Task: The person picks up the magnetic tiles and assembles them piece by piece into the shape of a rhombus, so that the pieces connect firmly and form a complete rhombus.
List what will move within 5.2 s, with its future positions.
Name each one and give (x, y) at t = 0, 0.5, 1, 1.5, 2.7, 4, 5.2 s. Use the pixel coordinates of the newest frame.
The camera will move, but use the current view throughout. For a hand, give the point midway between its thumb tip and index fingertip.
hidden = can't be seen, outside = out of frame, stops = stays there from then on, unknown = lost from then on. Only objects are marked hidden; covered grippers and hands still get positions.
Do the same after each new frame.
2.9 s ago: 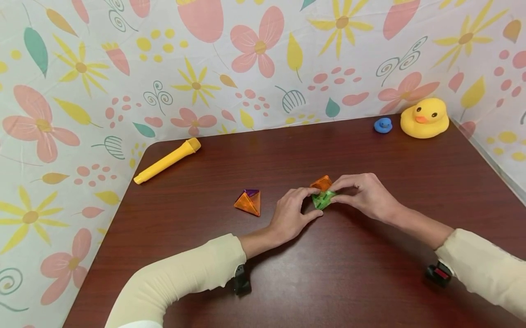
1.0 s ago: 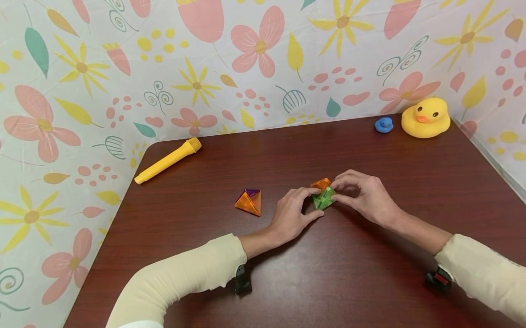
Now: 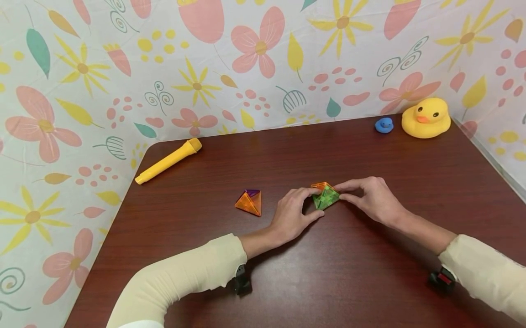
left hand: (332, 202) (332, 202) (332, 202) (332, 202) (324, 203) (264, 196) (260, 201)
right hand: (345, 193) (345, 194) (347, 195) (346, 195) (330, 195) (333, 196) (336, 195)

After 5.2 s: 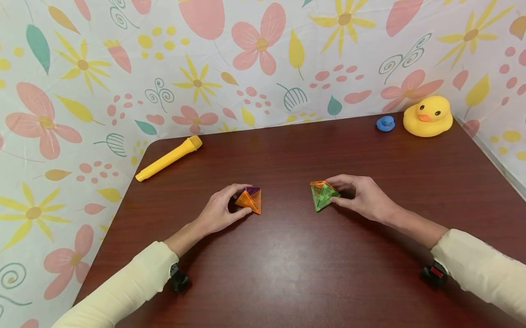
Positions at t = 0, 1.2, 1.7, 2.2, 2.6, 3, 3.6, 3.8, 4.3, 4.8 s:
green triangular magnetic tile: (325, 195) (319, 198) (314, 199) (309, 200) stops
orange and green joined magnetic tiles: (318, 190) (313, 191) (307, 192) (304, 194) stops
orange and purple magnetic tile pyramid: (250, 200) (262, 198) (274, 200) (286, 199) stops
left hand: (260, 199) (273, 200) (285, 200) (297, 199) stops
right hand: (336, 193) (330, 194) (326, 196) (321, 198) (320, 199) (312, 199) (309, 200) (310, 200) (325, 197) (325, 199)

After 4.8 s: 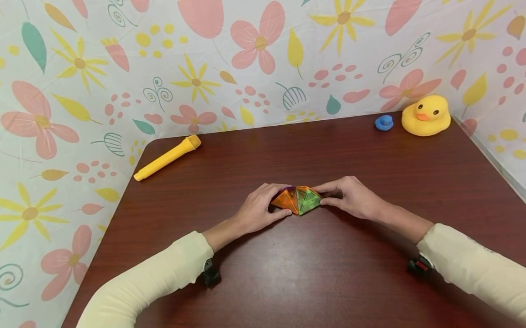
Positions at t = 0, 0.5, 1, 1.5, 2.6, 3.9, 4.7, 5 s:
left hand: (300, 200) (300, 200) (299, 200) (294, 199) (290, 200) stops

